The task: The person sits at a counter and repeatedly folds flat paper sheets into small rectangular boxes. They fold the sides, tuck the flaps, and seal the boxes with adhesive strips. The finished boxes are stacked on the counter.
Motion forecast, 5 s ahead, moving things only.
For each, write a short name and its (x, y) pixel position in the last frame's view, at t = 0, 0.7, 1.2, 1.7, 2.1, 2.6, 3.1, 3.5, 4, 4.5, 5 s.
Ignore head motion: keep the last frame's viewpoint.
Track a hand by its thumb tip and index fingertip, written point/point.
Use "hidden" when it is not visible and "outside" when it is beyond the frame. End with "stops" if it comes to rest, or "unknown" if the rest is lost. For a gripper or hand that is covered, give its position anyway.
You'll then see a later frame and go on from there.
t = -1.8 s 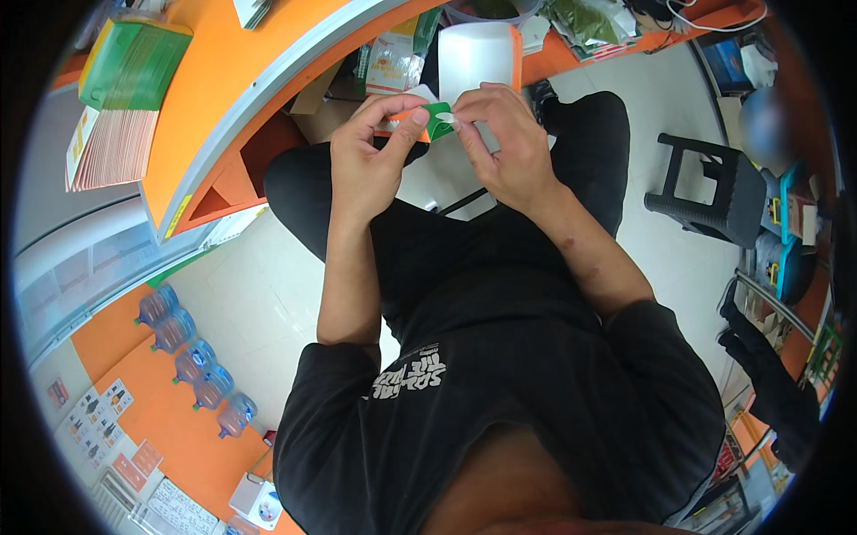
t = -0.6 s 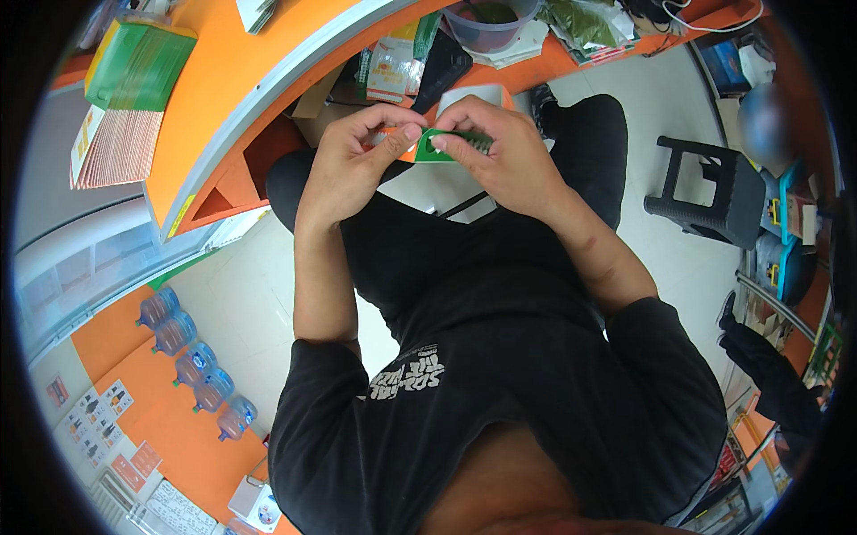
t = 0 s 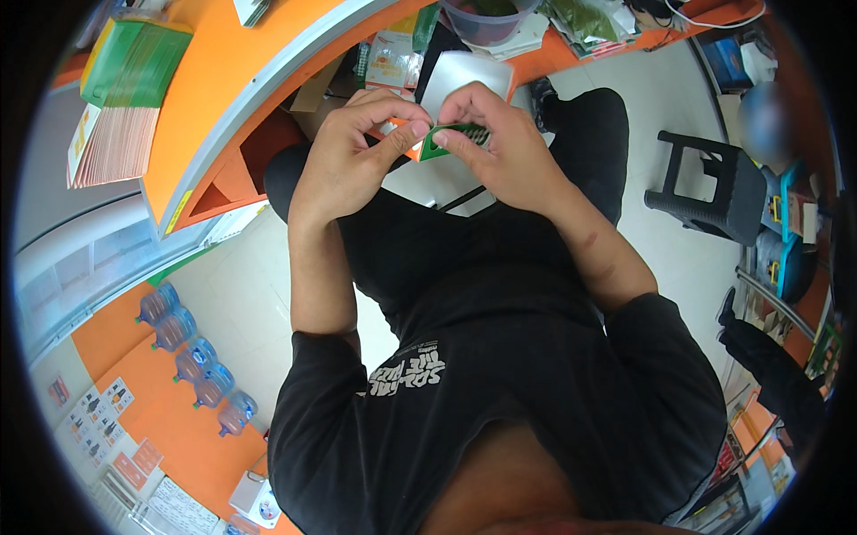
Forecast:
green, orange and yellow paper box: (446, 114) (426, 107) (452, 142) (451, 150) (445, 139) (445, 131) (448, 120) (434, 87) (445, 141) (457, 161) (465, 163)
left hand: (427, 129)/(425, 126) (424, 124)/(382, 96) (434, 129)/(436, 127) (436, 128)/(432, 133) (426, 122)/(429, 125) (419, 117)/(419, 123) (423, 129)/(421, 130) (407, 84)/(385, 65) (377, 96)/(399, 95) (399, 81)/(424, 84) (377, 78)/(419, 71)
right hand: (438, 139)/(445, 125) (436, 111)/(425, 107) (464, 137)/(455, 134) (458, 136)/(447, 138) (453, 132)/(450, 130) (451, 132)/(451, 124) (447, 133)/(448, 121) (455, 92)/(446, 91) (461, 73)/(453, 57) (464, 70)/(464, 64) (487, 51)/(469, 85)

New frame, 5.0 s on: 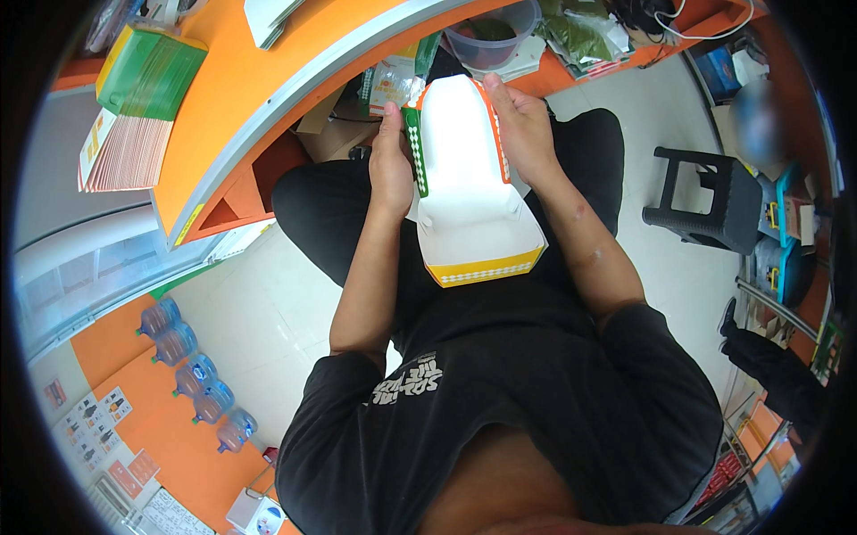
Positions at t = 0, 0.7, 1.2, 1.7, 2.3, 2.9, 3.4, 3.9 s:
green, orange and yellow paper box: (467, 185) (450, 182) (453, 173) (448, 178) (455, 160) (445, 151) (453, 164) (441, 179)
left hand: (385, 103)/(424, 96) (414, 117)/(405, 124) (417, 118)/(405, 107) (415, 118)/(407, 110) (420, 127)/(407, 114) (423, 145)/(411, 132) (418, 146)/(408, 127) (425, 145)/(410, 128)
right hand: (487, 77)/(471, 109) (448, 103)/(480, 120) (479, 74)/(489, 109) (472, 84)/(483, 111) (432, 122)/(434, 108) (427, 134)/(420, 129) (426, 124)/(413, 115) (427, 120)/(409, 112)

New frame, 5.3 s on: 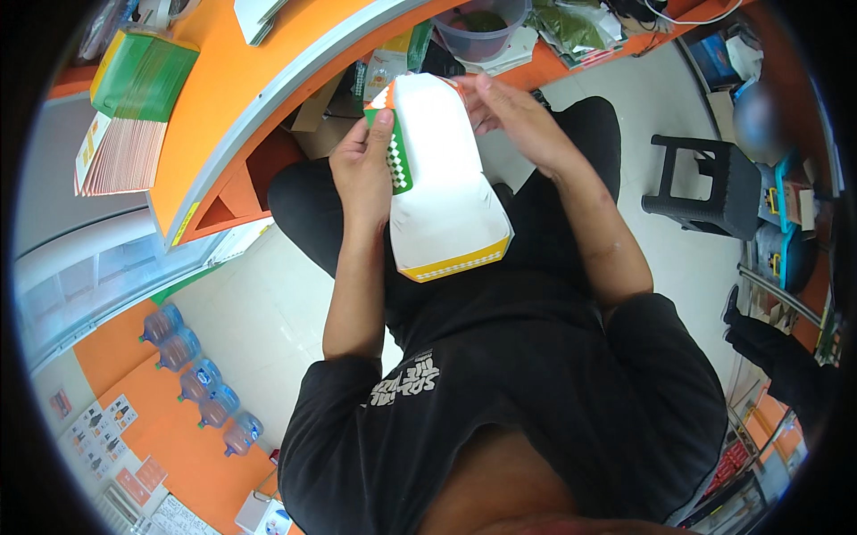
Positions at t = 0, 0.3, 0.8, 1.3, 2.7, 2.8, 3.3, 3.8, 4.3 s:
green, orange and yellow paper box: (442, 181) (461, 172) (462, 172) (451, 167) (484, 159) (482, 160) (469, 179) (449, 160) (447, 161)
left hand: (385, 111)/(396, 108) (399, 97)/(423, 97) (414, 95)/(425, 102) (421, 109)/(388, 93) (453, 121)/(445, 110) (454, 124)/(447, 112) (441, 146)/(438, 136) (427, 137)/(421, 121) (427, 136)/(398, 119)
right hand: (479, 75)/(460, 85) (463, 80)/(460, 97) (464, 69)/(453, 92) (447, 72)/(478, 105) (462, 111)/(457, 112) (460, 113)/(453, 112) (444, 138)/(435, 131) (434, 126)/(426, 123) (435, 122)/(426, 121)

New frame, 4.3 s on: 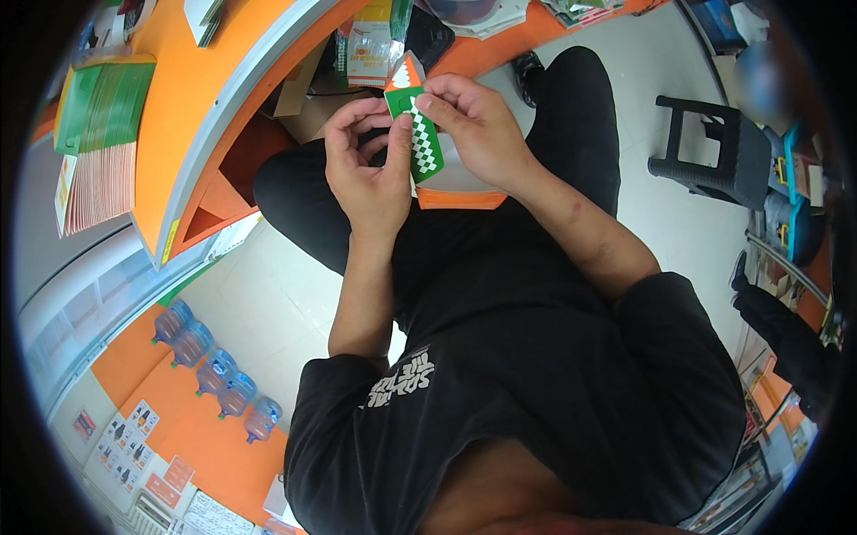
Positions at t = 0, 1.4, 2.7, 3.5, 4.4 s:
green, orange and yellow paper box: (435, 144) (478, 237) (483, 240) (500, 225) (472, 172)
left hand: (409, 118)/(375, 103) (483, 278)/(495, 278) (499, 296)/(501, 300) (484, 266)/(478, 260) (406, 81)/(432, 88)
right hand: (418, 102)/(407, 101) (514, 290)/(505, 279) (523, 298)/(512, 291) (506, 260)/(504, 251) (453, 56)/(468, 87)

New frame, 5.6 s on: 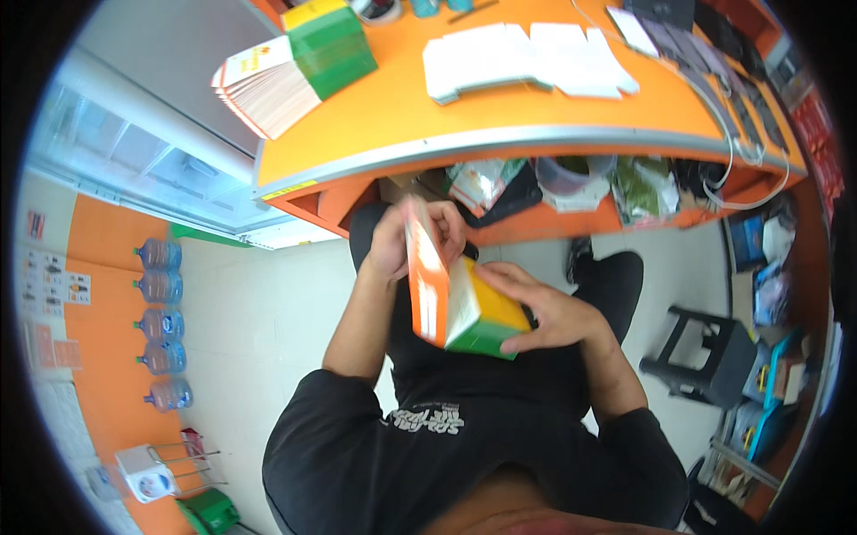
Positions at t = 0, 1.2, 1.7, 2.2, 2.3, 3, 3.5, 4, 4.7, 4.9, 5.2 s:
green, orange and yellow paper box: (458, 294) (300, 39) (307, 39) (311, 39) (314, 37) (311, 53) (285, 37) stops
green, orange and yellow paper box blank: (525, 56) (525, 56) (525, 56) (525, 56) (525, 56) (525, 56) (512, 60) (511, 61) (583, 104) (571, 210) (551, 258)
left hand: (404, 205)/(449, 235) (234, 63)/(224, 59) (284, 56)/(285, 38) (290, 56)/(289, 42) (293, 55)/(292, 40) (290, 61)/(288, 46) (241, 38)/(234, 26) (476, 75)/(432, 47) (545, 78)/(520, 47) (572, 174)/(555, 151) (538, 246)/(536, 232)
right hand: (504, 348)/(476, 267) (280, 31)/(299, 11) (280, 35)/(296, 14) (280, 28)/(294, 18) (283, 26)/(298, 17) outside (509, 83)/(500, 72) (492, 51)/(489, 51) (621, 89)/(623, 37) (621, 219)/(626, 198) (560, 255)/(565, 249)

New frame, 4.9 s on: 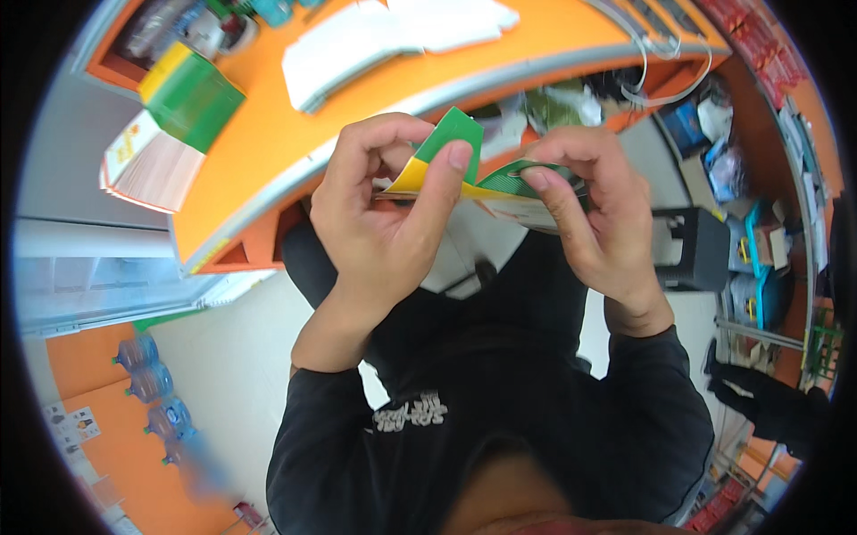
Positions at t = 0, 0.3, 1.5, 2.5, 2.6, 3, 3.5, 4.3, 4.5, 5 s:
green, orange and yellow paper box blank: (475, 181) (480, 224) (437, 194) (439, 193) (443, 193) (445, 174) (434, 170) (418, 183) (440, 192) (460, 220)
left hand: (457, 148)/(430, 130) (461, 218)/(455, 204) (407, 194)/(409, 190) (462, 202)/(456, 187) (464, 204)/(459, 188) (462, 200)/(458, 184) (453, 199)/(449, 181) (460, 208)/(455, 184) (463, 216)/(463, 197) (463, 194)/(455, 176)
right hand: (534, 174)/(531, 150) (487, 220)/(490, 213) (445, 236)/(468, 205) (473, 194)/(466, 181) (472, 194)/(466, 183) (474, 194)/(473, 186) (474, 203)/(465, 184) (464, 217)/(461, 193) (472, 217)/(471, 167) (504, 195)/(485, 165)

